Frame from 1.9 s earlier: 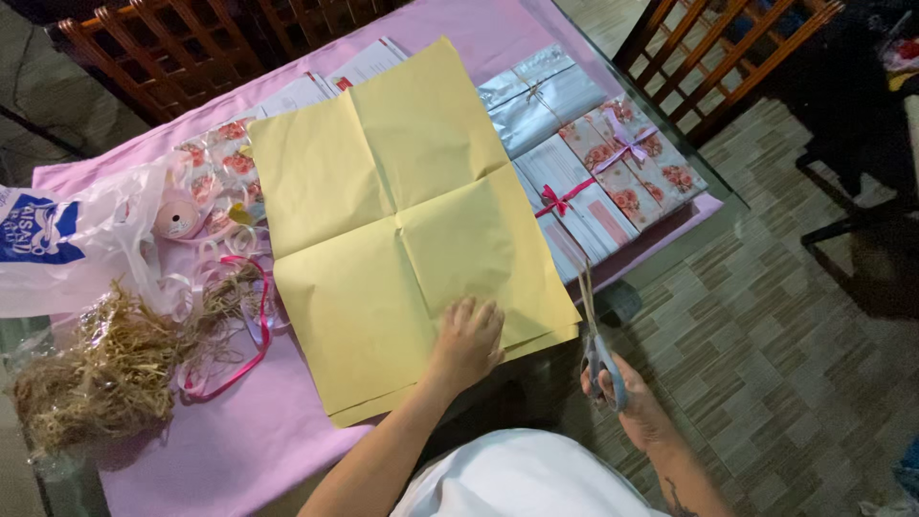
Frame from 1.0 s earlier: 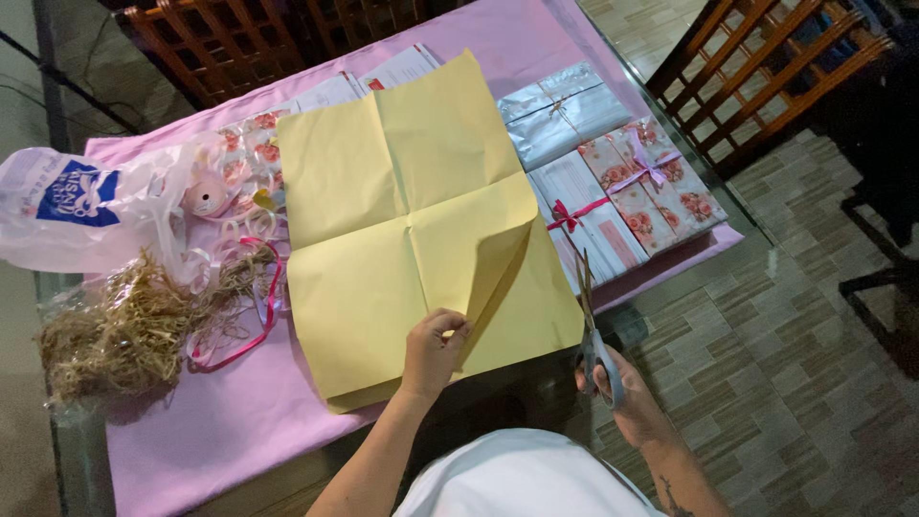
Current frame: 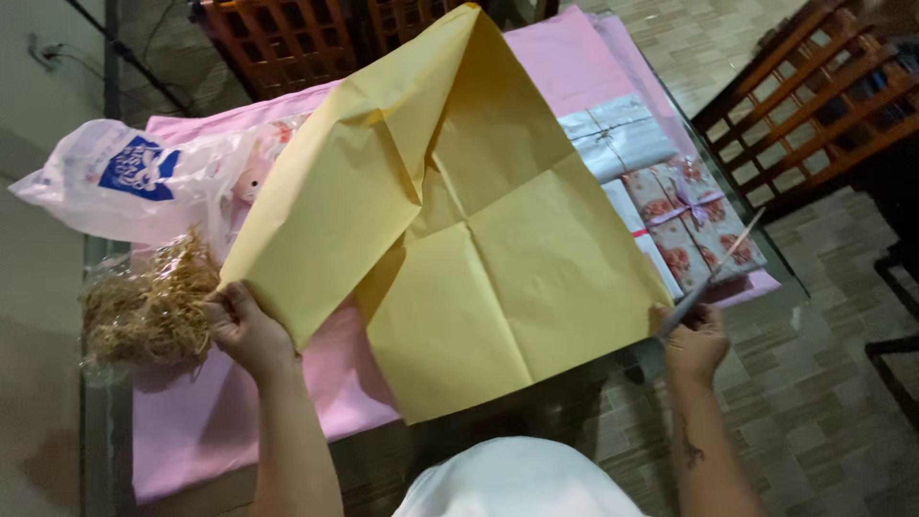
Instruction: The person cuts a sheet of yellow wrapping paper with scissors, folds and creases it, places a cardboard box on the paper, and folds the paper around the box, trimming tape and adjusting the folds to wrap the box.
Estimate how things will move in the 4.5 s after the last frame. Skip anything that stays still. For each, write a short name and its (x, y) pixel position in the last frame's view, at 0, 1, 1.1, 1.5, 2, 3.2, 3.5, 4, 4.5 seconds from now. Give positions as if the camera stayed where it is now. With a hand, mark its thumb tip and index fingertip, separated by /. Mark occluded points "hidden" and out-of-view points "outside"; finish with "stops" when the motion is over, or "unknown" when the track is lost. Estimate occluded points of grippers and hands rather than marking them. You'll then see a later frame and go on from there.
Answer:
grey-handled scissors: (707, 283) (727, 255) (715, 229) (803, 7) hidden (578, 373) (600, 410) (594, 426) (581, 392)
large yellow wrapping paper sheet: (452, 223) (460, 218) (462, 218) (471, 172) (438, 93) (441, 238) (440, 278) (446, 287) (437, 288)
left hand: (233, 285)/(245, 295) (289, 316)/(273, 300) (323, 331)/(321, 315) (241, 214)/(216, 200) (148, 281)/(117, 276) (481, 351)/(511, 308) (478, 395)/(509, 361) (534, 373)/(548, 340) (526, 377)/(542, 344)
right hand: (659, 306)/(679, 305) (694, 236)/(695, 231) (676, 226)/(671, 217) (701, 46)/(701, 61) (691, 16)/(695, 29) (592, 413)/(570, 390) (617, 442)/(595, 447) (594, 457)/(593, 467) (581, 422)/(584, 432)

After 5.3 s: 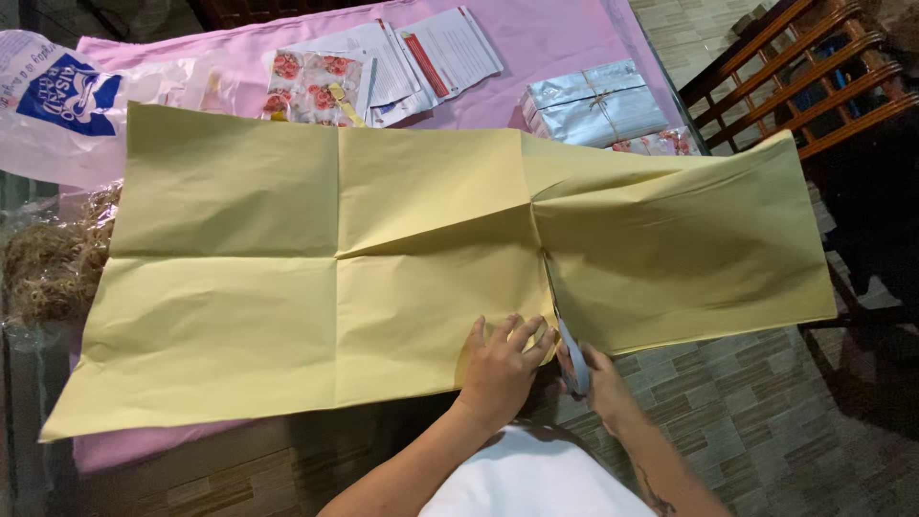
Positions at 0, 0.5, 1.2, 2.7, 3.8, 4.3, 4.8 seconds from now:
grey-handled scissors: (561, 327) (559, 314) (559, 305) (546, 264) (497, 233) (479, 207) (475, 198)
large yellow wrapping paper sheet: (431, 258) (428, 259) (427, 260) (411, 279) (389, 262) (374, 260) (361, 256)
left hand: (534, 361)/(550, 330) (534, 373)/(550, 342) (530, 392)/(548, 369) (523, 405)/(539, 365) (459, 113)/(455, 113) (459, 118)/(456, 119) (452, 117)/(450, 123)
right hand: (567, 353)/(557, 351) (574, 338)/(558, 343) (564, 332)/(553, 327) (541, 284)/(540, 299) (497, 269)/(500, 272) (483, 237)/(483, 248) (482, 231)/(483, 244)

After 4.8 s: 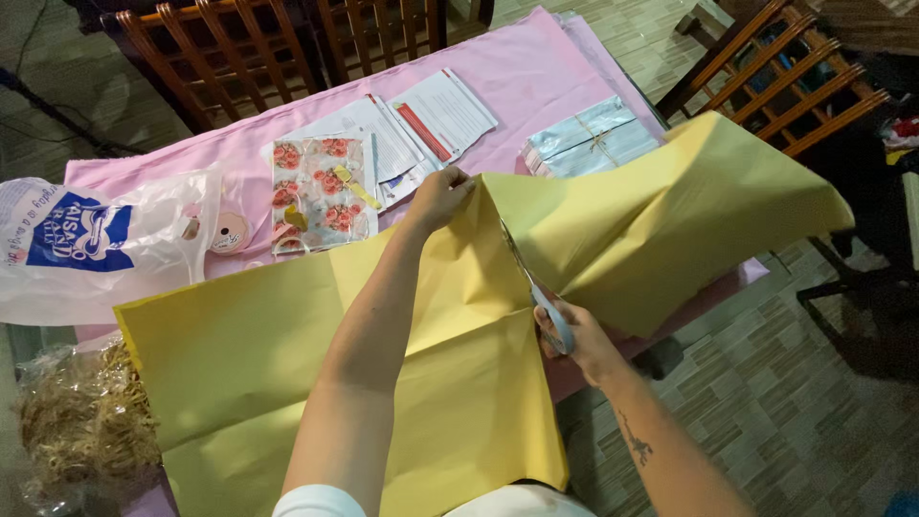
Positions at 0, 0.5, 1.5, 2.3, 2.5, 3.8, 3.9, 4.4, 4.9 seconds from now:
grey-handled scissors: (534, 287) (524, 279) (511, 261) (403, 202) (362, 196) (327, 211) stops
large yellow wrapping paper sheet: (409, 352) (398, 356) (394, 362) (397, 467) stops
yellow wrapping paper piece: hidden hidden hidden hidden hidden (371, 382) (371, 383) (369, 393) (360, 413)
left hand: (470, 185)/(467, 189) (469, 192)/(469, 196) (474, 209)/(473, 219) (422, 266)/(412, 238) (372, 315)/(359, 291) (211, 455)/(178, 460) (200, 457)/(180, 459) (157, 487)/(159, 491) (98, 512)/(72, 508)
right hand: (537, 309)/(536, 319) (531, 292)/(530, 314) (515, 278)/(508, 277) (428, 224)/(439, 224) (374, 208)/(387, 206) (556, 305)/(555, 301) (554, 305)/(554, 300) (567, 300)/(574, 301) (604, 289)/(605, 278)

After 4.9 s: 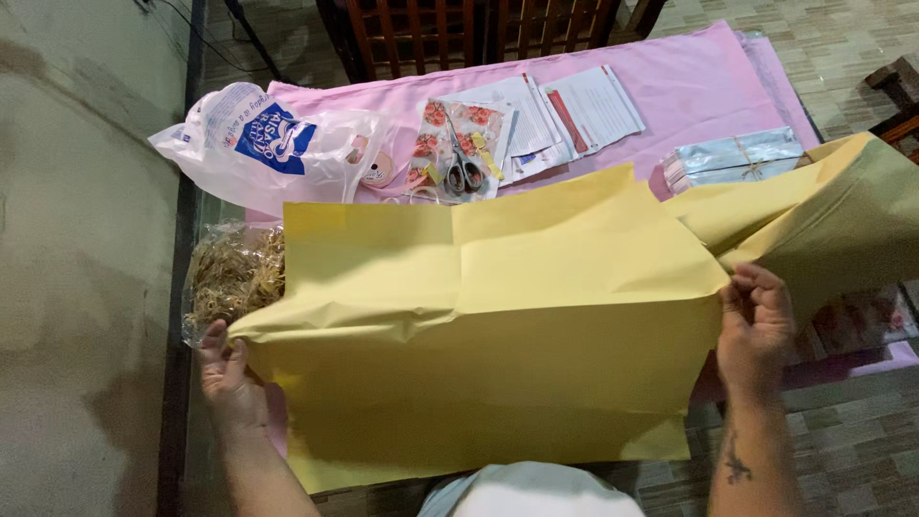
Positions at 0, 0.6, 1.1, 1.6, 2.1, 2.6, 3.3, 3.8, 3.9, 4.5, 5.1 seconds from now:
yellow wrapping paper piece: (467, 316) (503, 351) (664, 316) (501, 325) (512, 303) (540, 317) (526, 345) stops
yellow wrapping paper piece: (811, 223) (811, 223) (811, 223) (811, 223) (811, 223) (811, 223) (764, 293) outside outside (557, 167) (577, 221)
left hand: (243, 338)/(228, 327) (248, 276)/(211, 261) (507, 269)/(506, 259) (522, 257)/(505, 243) (530, 271)/(508, 225) (523, 277)/(524, 238) (606, 315)/(604, 282) (612, 275)/(605, 252) (600, 256)/(596, 236) (412, 272)/(392, 233) (391, 368)/(388, 361)
right hand: (722, 289)/(728, 276) (766, 171)/(774, 182) (809, 26)/outside (508, 306)/(519, 206) (577, 277)/(566, 272) (782, 218)/(826, 199) (818, 239)/(841, 245) outside outside (665, 274)/(679, 273) (639, 251)/(623, 240)

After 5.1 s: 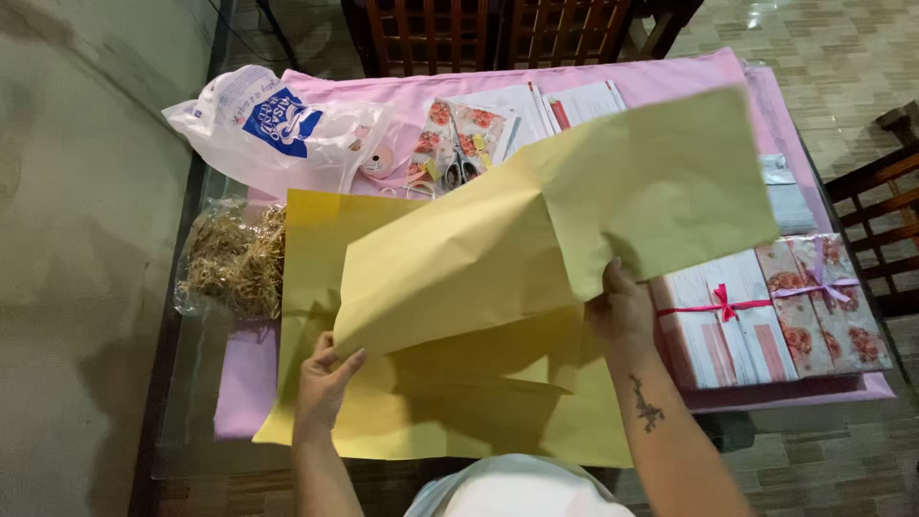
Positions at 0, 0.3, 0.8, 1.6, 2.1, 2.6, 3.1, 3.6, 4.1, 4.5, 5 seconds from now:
yellow wrapping paper piece: (553, 223) (570, 204) (567, 219) (561, 337) (564, 339) (584, 328) (637, 328) (634, 327) (591, 249) (555, 266) (641, 195)
left hand: (366, 353)/(364, 347) (411, 327)/(381, 311) (433, 276)/(472, 231) (517, 258)/(512, 265) (520, 275)/(529, 275) (572, 297)/(570, 286) (515, 387)/(542, 340) (508, 335)/(520, 335) (486, 314)/(479, 339) (496, 338)/(464, 298) (489, 340)/(464, 309)
right hand: (617, 260)/(602, 249) (648, 227)/(616, 211) (639, 245)/(624, 219) (618, 384)/(640, 383) (639, 326)/(630, 313) (662, 290)/(655, 261) (766, 285)/(770, 261) (750, 288)/(741, 287) (743, 246)/(749, 260) (633, 323)/(648, 307) (688, 226)/(688, 205)

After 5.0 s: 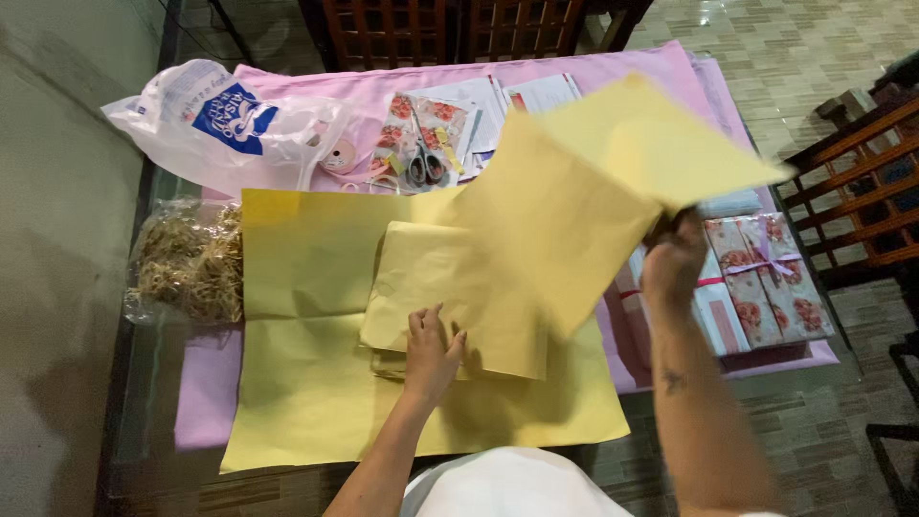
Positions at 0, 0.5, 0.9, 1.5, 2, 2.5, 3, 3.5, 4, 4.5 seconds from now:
large yellow wrapping paper sheet: (416, 337) (416, 337) (416, 337) (416, 337) (416, 337) (416, 337) (426, 299) (382, 259) (422, 290) (391, 249)
yellow wrapping paper piece: (445, 299) (445, 299) (445, 299) (463, 202) (519, 83) (513, 108) stops
yellow wrapping paper piece: (603, 187) (456, 274) (465, 312) (490, 214) (525, 83) (515, 108) stops
brown cardboard box: hidden hidden hidden hidden hidden hidden hidden (515, 294) (524, 340) (547, 329)
left hand: (461, 334)/(436, 303) (330, 294)/(366, 287) (381, 318)/(349, 293) (349, 263)/(360, 250) (450, 341)/(440, 317) (494, 418)/(496, 362) (448, 392)/(457, 382) (358, 297)/(356, 292) (445, 356)/(459, 333) (379, 279)/(384, 262)
right hand: (649, 217)/(648, 196) (546, 306)/(541, 304) (535, 334)/(553, 318) (572, 255)/(572, 238) (609, 114)/(625, 106) (612, 295)/(604, 295) (610, 294)/(597, 287) (559, 310)/(591, 301) (555, 350)/(565, 352) (599, 377)/(594, 363)

